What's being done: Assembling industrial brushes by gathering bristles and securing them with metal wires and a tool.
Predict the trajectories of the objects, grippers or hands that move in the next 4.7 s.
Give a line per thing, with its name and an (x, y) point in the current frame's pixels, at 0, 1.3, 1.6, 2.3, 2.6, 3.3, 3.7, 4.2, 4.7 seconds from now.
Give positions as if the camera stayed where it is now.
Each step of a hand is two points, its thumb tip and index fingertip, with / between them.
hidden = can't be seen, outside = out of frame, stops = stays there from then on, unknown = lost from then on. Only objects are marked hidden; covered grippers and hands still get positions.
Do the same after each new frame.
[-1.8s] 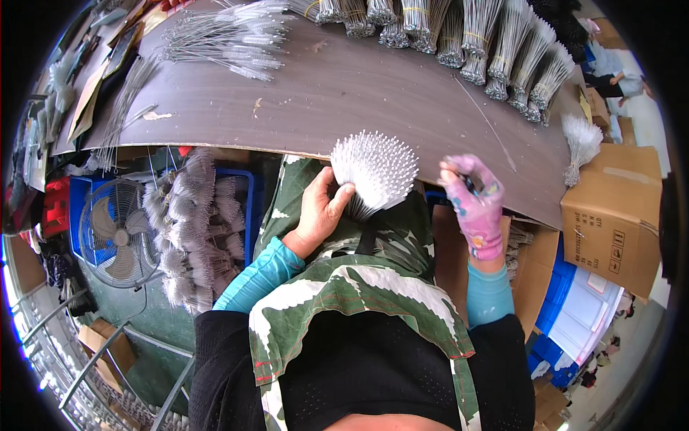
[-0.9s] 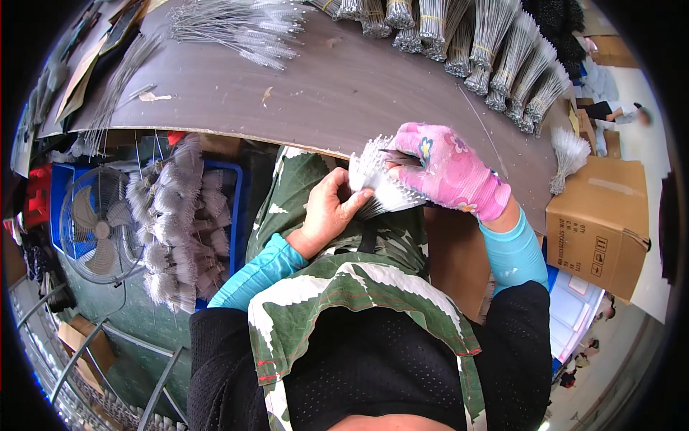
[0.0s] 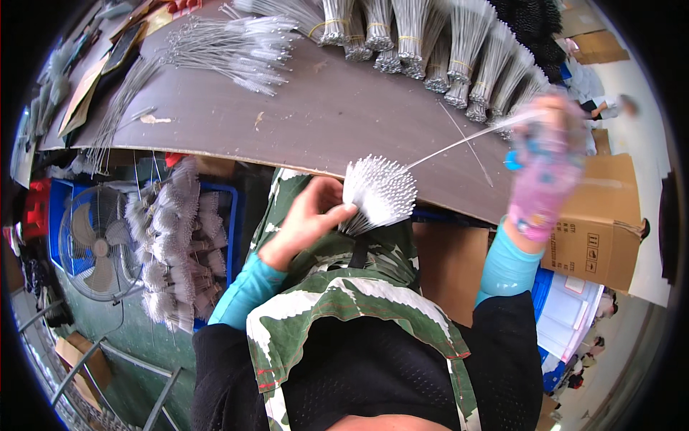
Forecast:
blue-handled thread snips: (515, 154) (430, 215) (433, 225) (495, 233) (435, 238) (429, 245) (465, 240) (451, 247) (454, 237)
single thin wire brush: (474, 137) (411, 219) (413, 225) (408, 227) (413, 232) (413, 239) (406, 229) (405, 229) (314, 184)
left hand: (349, 201)/(342, 189) (400, 224)/(409, 218) (403, 229)/(413, 231) (400, 230)/(410, 230) (404, 236)/(414, 228) (402, 244)/(415, 240) (399, 237)/(408, 227) (401, 233)/(411, 235) (308, 184)/(321, 180)
right hand: (549, 124)/(544, 110) (441, 215)/(430, 215) (432, 237)/(429, 221) (520, 221)/(474, 238) (439, 229)/(427, 245) (433, 225)/(419, 254) (482, 213)/(448, 237) (463, 222)/(458, 223) (473, 219)/(467, 221)

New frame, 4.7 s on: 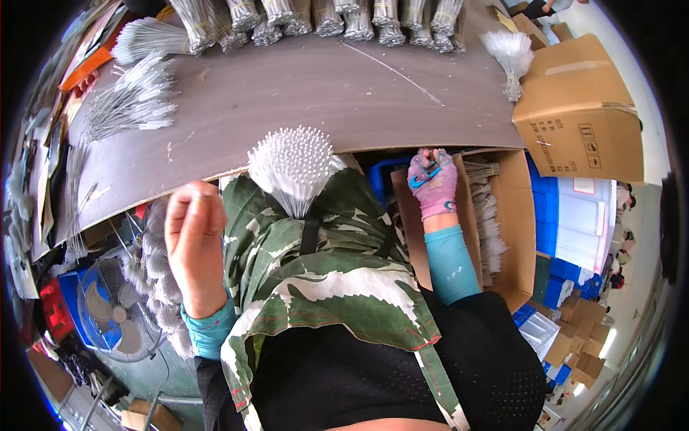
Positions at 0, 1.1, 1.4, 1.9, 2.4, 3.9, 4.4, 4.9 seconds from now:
bundle of white wire brushes: (293, 167) (293, 167) (293, 167) (293, 167) (293, 167) (293, 167) (293, 167) (315, 167)
blue-handled thread snips: (424, 175) (418, 186) (417, 165) (430, 172) (404, 163) (352, 204) (339, 210) hidden
single thin wire brush: (205, 196) (236, 187) (254, 186) (243, 183) (222, 162) (320, 199) (327, 201) (319, 211)
left hand: (198, 200)/(210, 189) (213, 187)/(213, 172) (232, 183)/(232, 166) (227, 182)/(229, 168) (227, 171)/(220, 155) (321, 202)/(315, 196) (318, 215)/(323, 201) (317, 217)/(318, 186)
right hand: (438, 148)/(432, 153) (429, 153)/(419, 151) (416, 140)/(417, 142) (434, 145)/(429, 148) (402, 169)/(435, 133) (329, 211)/(329, 204) (321, 216)/(324, 198) (321, 212)/(326, 209)

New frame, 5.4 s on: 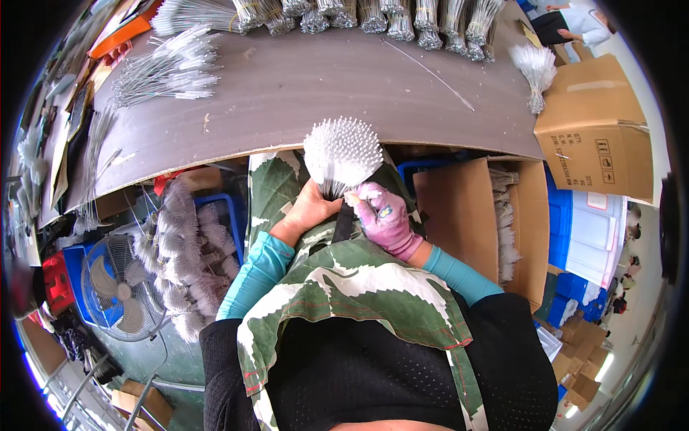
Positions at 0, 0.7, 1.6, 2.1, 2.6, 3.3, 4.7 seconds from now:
bundle of white wire brushes: (342, 156) (335, 118) (295, 123) (298, 146) (301, 137) (297, 148) (309, 156)
blue-handled thread snips: hidden hidden hidden hidden hidden (366, 127) (470, 54)
single thin wire brush: (351, 198) (373, 133) hidden hidden hidden hidden hidden
single thin wire brush: hidden hidden hidden hidden hidden (336, 135) (361, 29)
left hand: (348, 201)/(346, 176) (357, 176)/(348, 138) (294, 130)/(320, 131) (296, 154)/(320, 147) (312, 170)/(318, 159) (340, 184)/(325, 161) (340, 194)/(323, 170)
right hand: (351, 201)/(357, 196) (359, 147)/(359, 145) (314, 145)/(323, 144) (313, 163)/(322, 153) (314, 180)/(325, 169) (346, 132)/(339, 123) (499, 7)/(487, 13)

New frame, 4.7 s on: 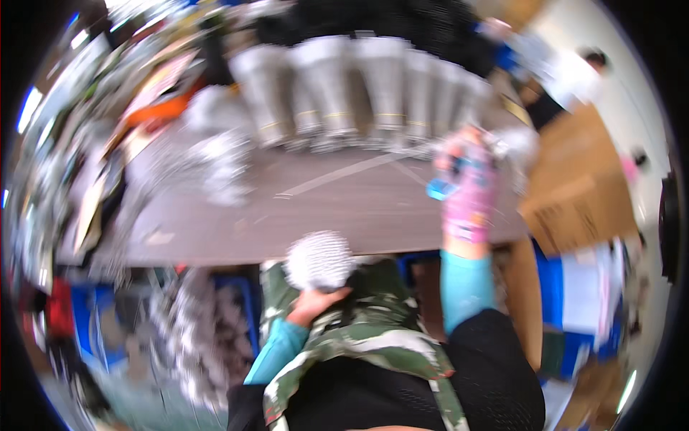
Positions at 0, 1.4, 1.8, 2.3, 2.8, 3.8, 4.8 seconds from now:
bundle of white wire brushes: (320, 262) (330, 264) (333, 263) (332, 262) (346, 262) (355, 266) (346, 273)
blue-handled thread snips: (444, 181) (381, 267) (380, 260) (376, 255) (446, 164) (379, 234) (417, 283)
single thin wire brush: hidden hidden hidden (356, 257) (427, 105) hidden hidden
left hand: (346, 292)/(331, 271) (353, 294)/(345, 263) (351, 294)/(349, 271) (351, 295)/(350, 273) (358, 299)/(356, 271) (358, 302)/(352, 266) (206, 221)/(194, 208)
right hand: (467, 132)/(458, 138) (360, 250)/(348, 240) (365, 251)/(363, 248) (359, 261)/(357, 251) (454, 109)/(444, 114) (360, 241)/(358, 240) (424, 257)/(419, 256)

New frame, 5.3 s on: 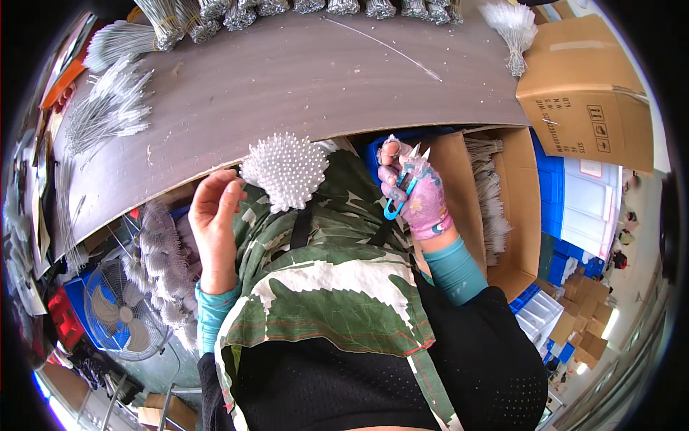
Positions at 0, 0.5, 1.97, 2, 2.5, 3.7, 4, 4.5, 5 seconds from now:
bundle of white wire brushes: (285, 171) (292, 171) (322, 185) (322, 186) (323, 182) (323, 180) (321, 178) (324, 174) (326, 184)
blue-handled thread snips: (403, 187) (413, 182) hidden hidden hidden hidden hidden hidden (326, 147)
left hand: (234, 185)/(231, 173) (257, 184)/(257, 165) (294, 173)/(299, 170) (294, 173)/(300, 171) (297, 170)/(302, 168) (295, 166)/(296, 161) (291, 167)/(294, 162) (295, 171)/(294, 161) (305, 173)/(303, 163)
right hand: (406, 158)/(393, 152) (415, 144)/(393, 135) (286, 156)/(322, 143) (287, 158)/(322, 145) (294, 150)/(327, 141) (294, 149)/(320, 129) (292, 142)/(321, 135) (289, 151)/(318, 148) (311, 158)/(306, 150)

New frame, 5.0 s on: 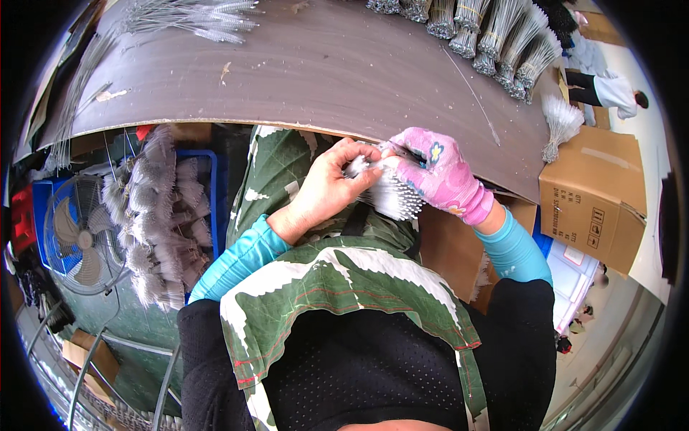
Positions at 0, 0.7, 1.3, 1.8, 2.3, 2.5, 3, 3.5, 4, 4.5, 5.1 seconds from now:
bundle of white wire brushes: (392, 190) (394, 191) (394, 195) (391, 204) (389, 202) (389, 192) (386, 190) (387, 191) (389, 190) (392, 198) (391, 199)
blue-handled thread snips: (415, 159) (414, 170) (411, 169) (409, 167) (429, 171) (400, 143) hidden hidden hidden hidden hidden
left hand: (378, 172)/(377, 161) (381, 172)/(379, 162) (376, 172)/(380, 172) (375, 176)/(381, 176) (374, 174)/(378, 175) (369, 162)/(373, 160) (362, 157)/(369, 148) (368, 158)/(373, 151) (369, 158)/(376, 149) (378, 164)/(382, 158) (378, 162)/(381, 161)
right hand: (397, 162)/(394, 153) (409, 172)/(399, 155) (415, 150)/(407, 122) (400, 185)/(392, 158) (443, 177)/(418, 173) (403, 142)/(398, 146) (395, 148)/(391, 149) (395, 148)/(401, 145) (397, 147)/(408, 139) (403, 153)/(414, 144) (399, 153)/(412, 144)

